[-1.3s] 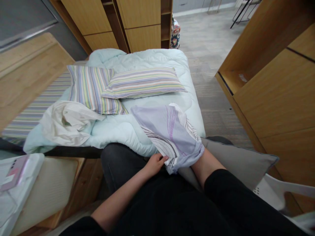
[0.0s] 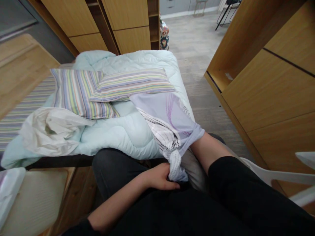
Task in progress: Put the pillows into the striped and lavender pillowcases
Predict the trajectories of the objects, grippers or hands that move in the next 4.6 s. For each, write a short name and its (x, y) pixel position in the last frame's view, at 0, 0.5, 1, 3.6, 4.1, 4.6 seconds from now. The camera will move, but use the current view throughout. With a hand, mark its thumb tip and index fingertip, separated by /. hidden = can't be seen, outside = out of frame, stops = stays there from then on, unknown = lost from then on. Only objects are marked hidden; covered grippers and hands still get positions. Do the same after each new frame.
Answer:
gray pillow: hidden (195, 164) (187, 154) (153, 133) (146, 141) (136, 151)
lavender patterned pillowcase: (170, 125) (155, 129) hidden (113, 127) (113, 127) (108, 121)
left hand: (179, 187)/(180, 180) (151, 160)/(157, 159) unknown

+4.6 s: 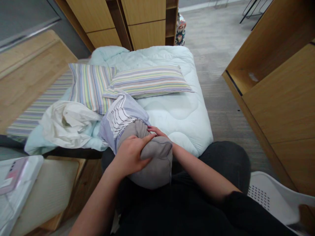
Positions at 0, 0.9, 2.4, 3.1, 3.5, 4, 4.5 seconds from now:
gray pillow: (148, 154) (154, 145) (165, 150) (166, 152) (166, 152) (168, 154) (170, 149)
lavender patterned pillowcase: (121, 120) (121, 118) (130, 122) (139, 118) (143, 117) stops
left hand: (151, 159)/(154, 135) (146, 134)/(139, 117) (161, 139)/(161, 139) (172, 136)/(170, 137) (177, 139)/(177, 139) (178, 139)/(178, 138) (179, 130)/(178, 129)
right hand: (154, 137)/(151, 126) (178, 141)/(175, 135) (181, 133)/(180, 131) (178, 133)/(180, 135) (176, 135)/(176, 136) (184, 131)/(180, 125) (180, 135)/(177, 125)

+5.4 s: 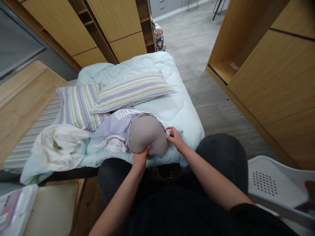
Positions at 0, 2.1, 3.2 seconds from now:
gray pillow: (146, 134) (150, 124) (149, 131)
left hand: (149, 145)/(140, 139) (150, 129)/(153, 124) (147, 142)/(147, 138)
right hand: (165, 137)/(166, 130) (177, 152)/(176, 151) (163, 149)/(162, 143)

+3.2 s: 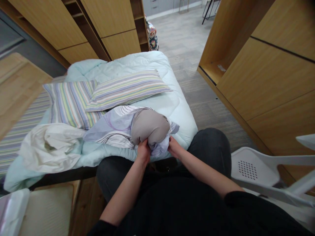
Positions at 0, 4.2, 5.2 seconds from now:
gray pillow: (149, 127) (145, 114) hidden
lavender patterned pillowcase: (120, 127) (154, 138) (147, 133)
left hand: (148, 138)/(147, 134) (142, 129)/(144, 127) (154, 146)/(151, 150)

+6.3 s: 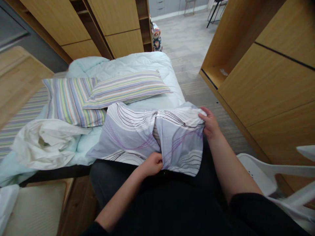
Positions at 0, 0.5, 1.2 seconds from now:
left hand: (163, 163)/(166, 167) (169, 157)/(168, 156) (164, 156)/(162, 160)
right hand: (197, 114)/(198, 108) (163, 124)/(164, 125) (171, 124)/(167, 123)

